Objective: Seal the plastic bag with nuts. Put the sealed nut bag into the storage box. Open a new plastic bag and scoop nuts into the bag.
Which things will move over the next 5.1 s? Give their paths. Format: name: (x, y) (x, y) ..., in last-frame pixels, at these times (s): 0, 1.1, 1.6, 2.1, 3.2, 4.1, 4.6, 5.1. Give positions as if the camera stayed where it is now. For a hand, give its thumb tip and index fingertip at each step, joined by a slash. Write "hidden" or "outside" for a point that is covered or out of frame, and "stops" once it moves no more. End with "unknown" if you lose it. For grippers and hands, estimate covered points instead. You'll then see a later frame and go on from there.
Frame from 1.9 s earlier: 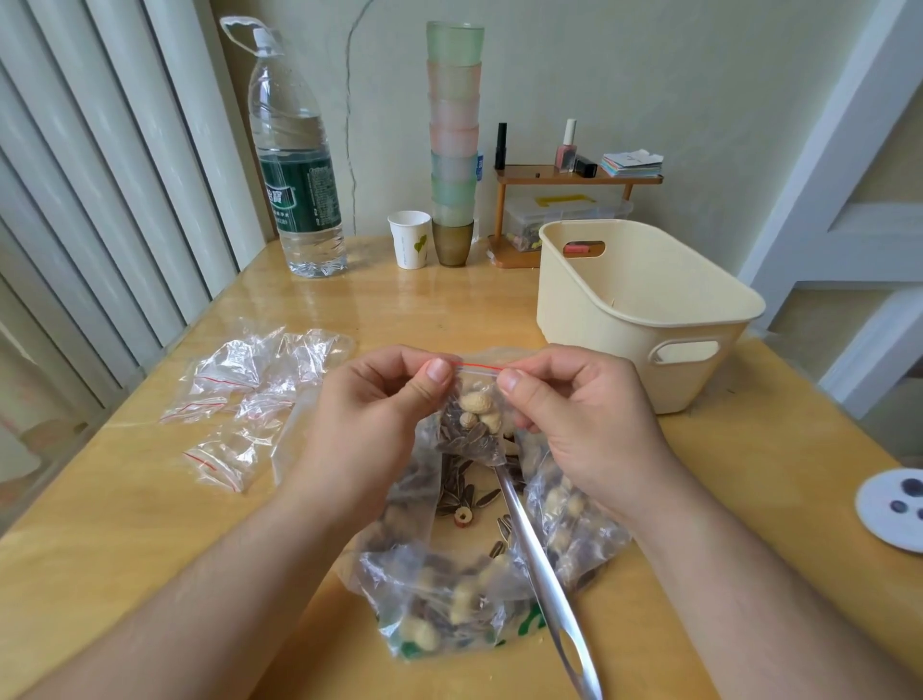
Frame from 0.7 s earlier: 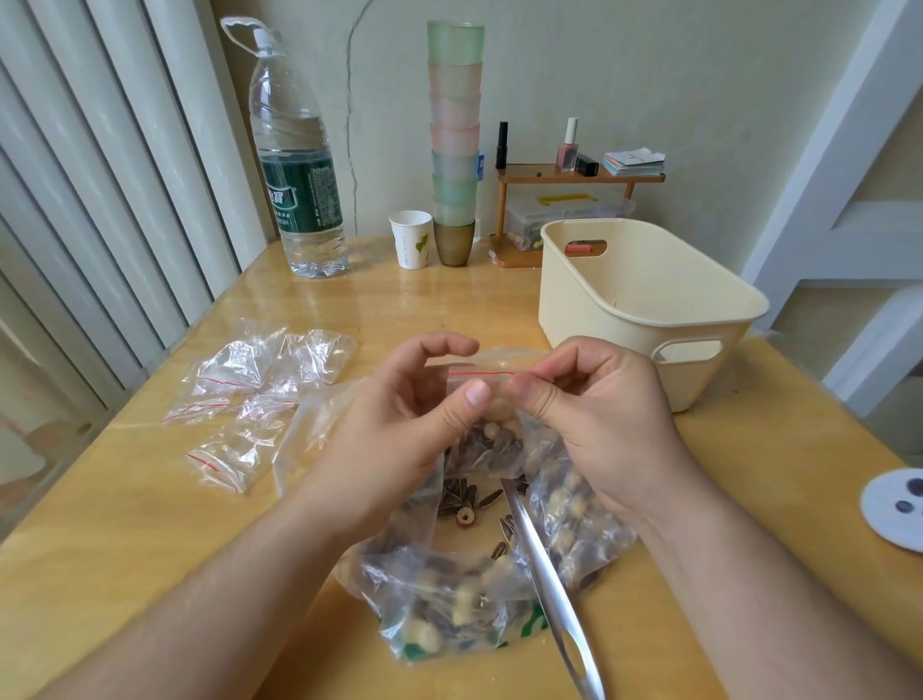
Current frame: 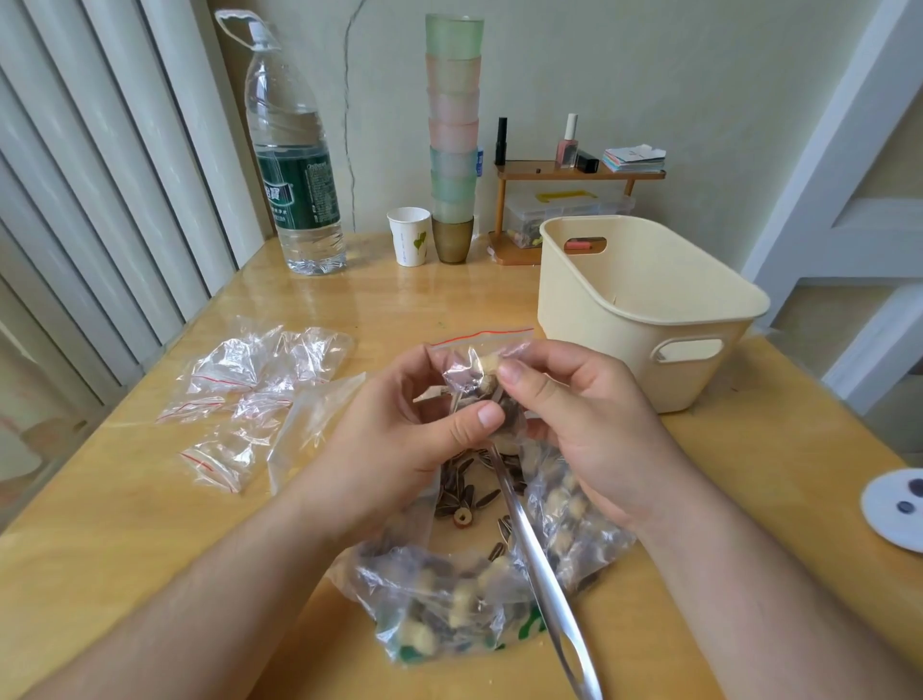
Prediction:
small clear zip bag with red seal: (476, 378) (651, 244) (682, 222) (619, 271) (607, 270) (611, 305) stops
small clear zip bag with red seal: (228, 365) (228, 365) (228, 365) (228, 365) (228, 365) (228, 365) (235, 359) (243, 352)
cream plastic storage box: (643, 307) (643, 307) (640, 312) (659, 304) (663, 287) (623, 302) (638, 303) (638, 303)
left hand: (494, 414)/(476, 373) (540, 242)/(542, 287) (611, 299)/(594, 319) (655, 352)/(617, 372) (635, 348)/(612, 361) (593, 276)/(576, 303) (330, 338)/(346, 341) (225, 396)/(273, 370)
right hand: (503, 370)/(491, 367) (663, 260)/(631, 245) (667, 226)/(686, 209) (630, 251)/(625, 236) (622, 332)/(604, 287) (677, 265)/(645, 264) (468, 394)/(443, 394) (469, 405)/(446, 400)

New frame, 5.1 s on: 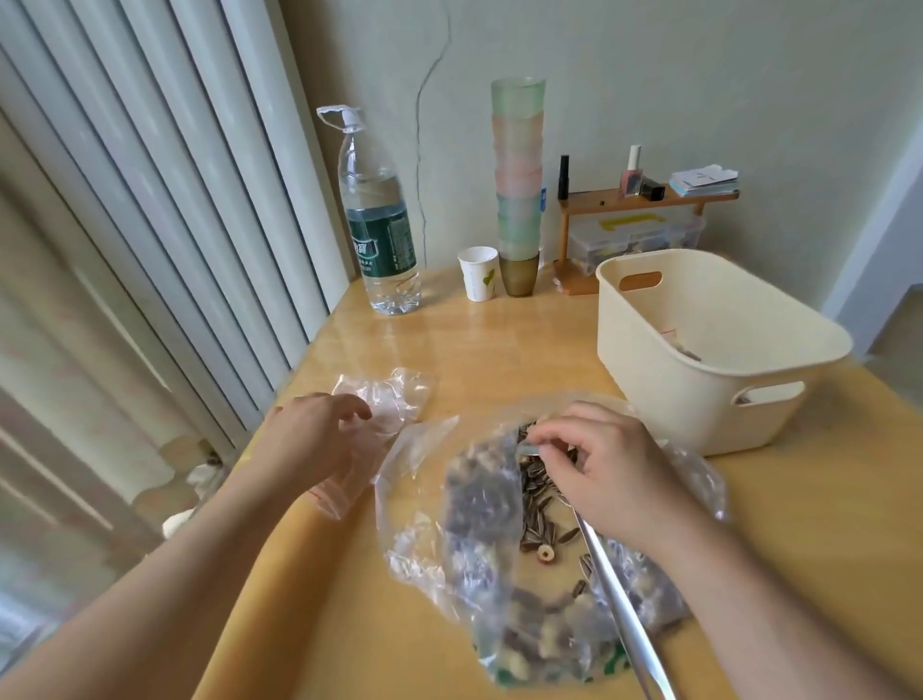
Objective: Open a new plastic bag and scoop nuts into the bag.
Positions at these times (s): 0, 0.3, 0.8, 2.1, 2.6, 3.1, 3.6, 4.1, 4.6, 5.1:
small clear zip bag with red seal: (350, 398) (353, 395) (566, 393) (567, 435) (525, 458) (522, 467) (475, 405) (504, 419) (527, 448) (529, 445)
long-handled metal ladle: (601, 563) (601, 563) (601, 563) (601, 563) (601, 563) (621, 504) (660, 478) (652, 440) (670, 370) (654, 386)
large clear plastic bag of nuts and seeds: (545, 546) (545, 546) (545, 546) (545, 546) (545, 546) (552, 547) (555, 507) (550, 520) (552, 531) (561, 536)
left hand: (334, 435)/(370, 410) (353, 371)/(363, 358) (575, 411)/(544, 404) (612, 502)/(573, 368) (523, 488)/(522, 438) (540, 483)/(497, 468) (447, 413)/(458, 418) (508, 435)/(495, 419) (563, 495)/(535, 404) (573, 493)/(546, 395)
right hand: (547, 448)/(525, 444) (548, 453)/(527, 450) (566, 424)/(581, 413) (569, 435)/(561, 427) (580, 456)/(557, 455) (584, 458)/(561, 465) (600, 413)/(585, 411) (590, 413)/(569, 407) (609, 397)/(597, 415) (582, 416)/(578, 432)

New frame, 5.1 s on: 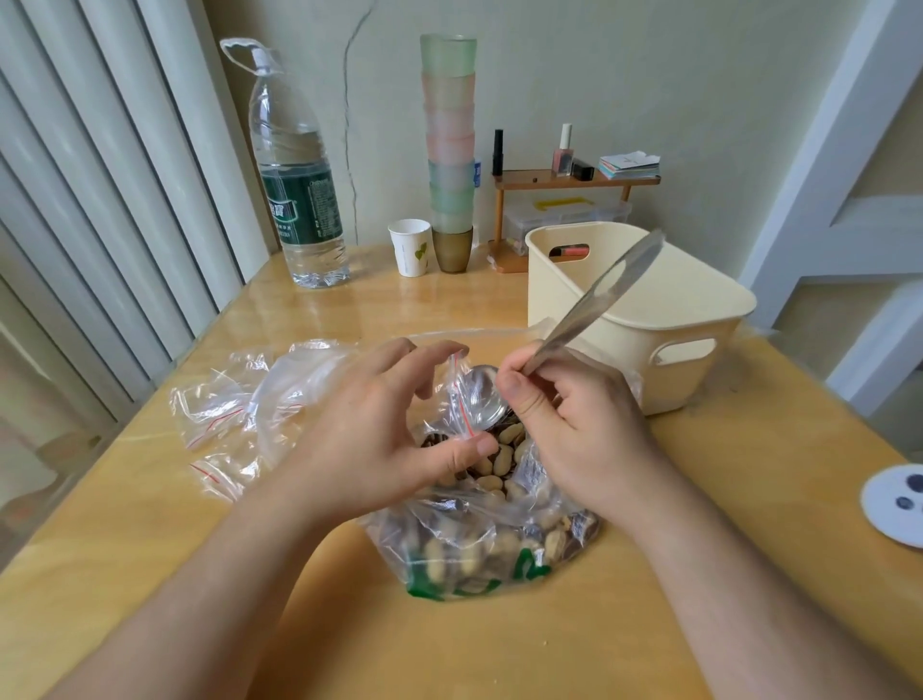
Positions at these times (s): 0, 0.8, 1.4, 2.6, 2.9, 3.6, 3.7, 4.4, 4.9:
small clear zip bag with red seal: (448, 401) (477, 417) (451, 400) (432, 408) (423, 380) (427, 377) (432, 383) (411, 373) (422, 392)
long-handled metal ladle: (574, 323) (610, 387) (633, 342) (520, 358) (609, 297) (517, 327) (520, 326) (538, 368) (549, 324)
large clear plastic bag of nuts and seeds: (479, 488) (479, 488) (479, 488) (479, 488) (469, 467) (457, 481) (460, 487) (468, 490) (477, 488)
left hand: (493, 448)/(469, 350) (517, 455)/(489, 356) (498, 434)/(480, 369) (469, 435)/(460, 401) (457, 403)/(446, 376) (471, 391)/(454, 370) (475, 405)/(466, 388) (459, 392)/(443, 353) (458, 399)/(450, 395)
right hand: (504, 368)/(500, 386) (505, 383)/(503, 414) (536, 360)/(523, 362) (500, 385)/(507, 432) (573, 319)/(551, 365) (535, 378)/(554, 404) (552, 382)/(585, 413) (521, 396)/(526, 446) (518, 374)/(513, 403)

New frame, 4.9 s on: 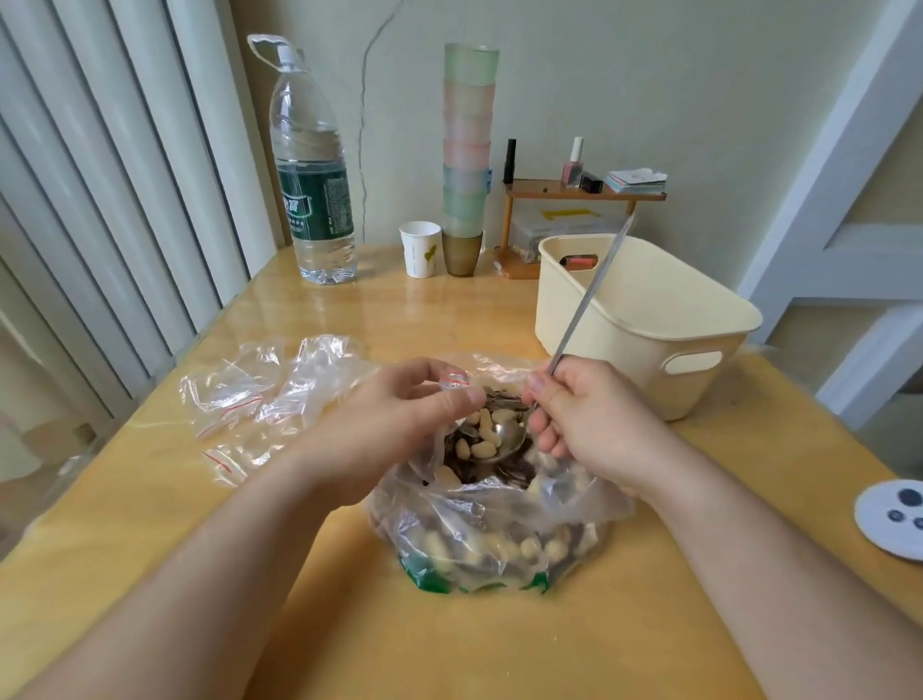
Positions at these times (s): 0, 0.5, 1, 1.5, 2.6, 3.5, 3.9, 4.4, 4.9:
small clear zip bag with red seal: (440, 390) (441, 355) (461, 407) (480, 415) (470, 407) (414, 366) (421, 371) (402, 369) (437, 387)
long-handled metal ladle: (571, 329) (580, 360) (674, 294) (677, 302) (655, 375) (554, 356) (553, 355) (579, 386) (676, 283)
left hand: (477, 398)/(466, 394) (465, 382)/(459, 355) (498, 440)/(469, 359) (520, 438)/(484, 375) (507, 417)/(466, 369) (444, 349)/(411, 332) (456, 352)/(417, 333) (430, 337)/(399, 320) (487, 402)/(452, 343)
right hand: (532, 377)/(526, 405) (529, 387)/(518, 410) (601, 328)/(579, 346) (589, 340)/(573, 357) (573, 350)/(553, 365) (505, 397)/(505, 428) (503, 394)/(499, 409) (512, 391)/(497, 396) (618, 309)/(595, 348)

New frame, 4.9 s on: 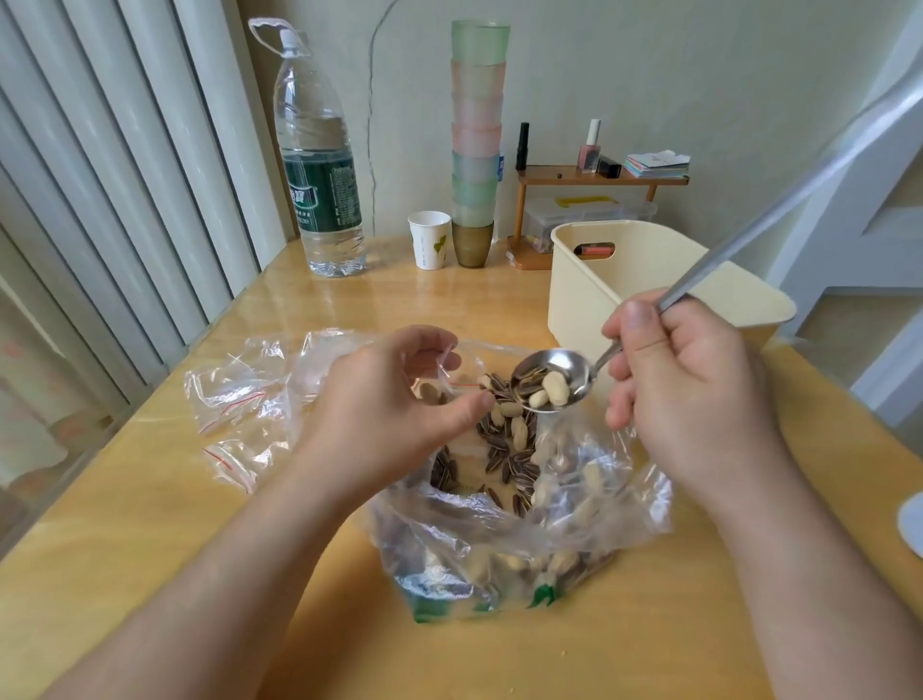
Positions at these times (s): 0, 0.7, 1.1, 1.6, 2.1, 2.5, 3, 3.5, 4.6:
small clear zip bag with red seal: (440, 384) (490, 410) (490, 407) (462, 405) (452, 392) (461, 385) (460, 382) (432, 369) (494, 409)
long-handled metal ladle: (699, 270) (589, 363) (649, 357) (688, 295) (594, 332) (562, 330) (536, 359) (623, 325) (600, 401)
left hand: (492, 400)/(456, 337) (527, 417)/(485, 396) (519, 413)/(493, 380) (499, 387)/(460, 312) (485, 363)/(433, 303) (502, 386)/(458, 338) (485, 374)/(447, 337) (451, 339)/(406, 301) (528, 408)/(474, 303)
right hand: (635, 299)/(609, 343) (549, 353)/(539, 358) (566, 342)/(555, 366) (609, 328)/(586, 352) (553, 366)/(560, 400) (542, 376)/(549, 386) (508, 393)/(507, 407) (571, 351)/(562, 389) (538, 374)/(534, 377)

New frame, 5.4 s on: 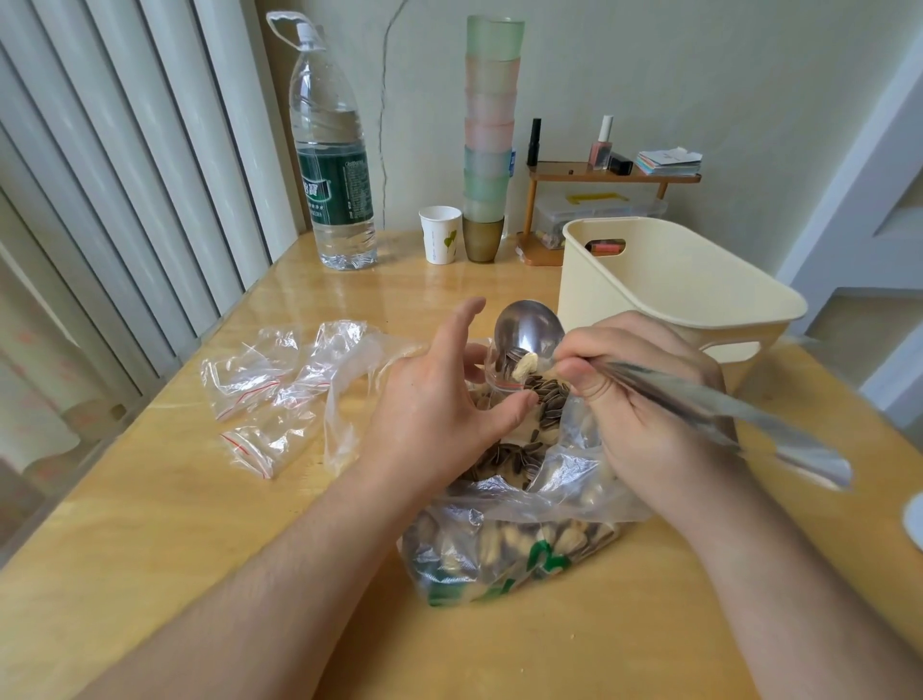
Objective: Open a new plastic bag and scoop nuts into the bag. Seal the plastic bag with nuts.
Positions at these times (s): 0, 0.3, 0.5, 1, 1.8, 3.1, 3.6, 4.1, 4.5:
small clear zip bag with red seal: (500, 395) (496, 392) (474, 377) (482, 369) (513, 379) (492, 367) (499, 402) (516, 411) (507, 392)
long-handled metal ladle: (656, 390) (669, 414) (707, 389) (570, 482) (570, 505) stops
left hand: (538, 394)/(480, 293) (532, 395)/(480, 296) (519, 376)/(462, 281) (473, 351)/(436, 233) (490, 345)/(461, 243) (473, 323)/(496, 311) (479, 328)/(504, 323) (519, 385)/(517, 379) (488, 350)/(482, 359)
right hand: (568, 351)/(560, 358) (568, 353)/(557, 358) (600, 334)/(585, 345) (534, 430)/(501, 418) (530, 373)/(525, 347) (496, 366)/(500, 347) (514, 389)/(533, 394) (530, 363)/(536, 349) (524, 368)/(531, 361)

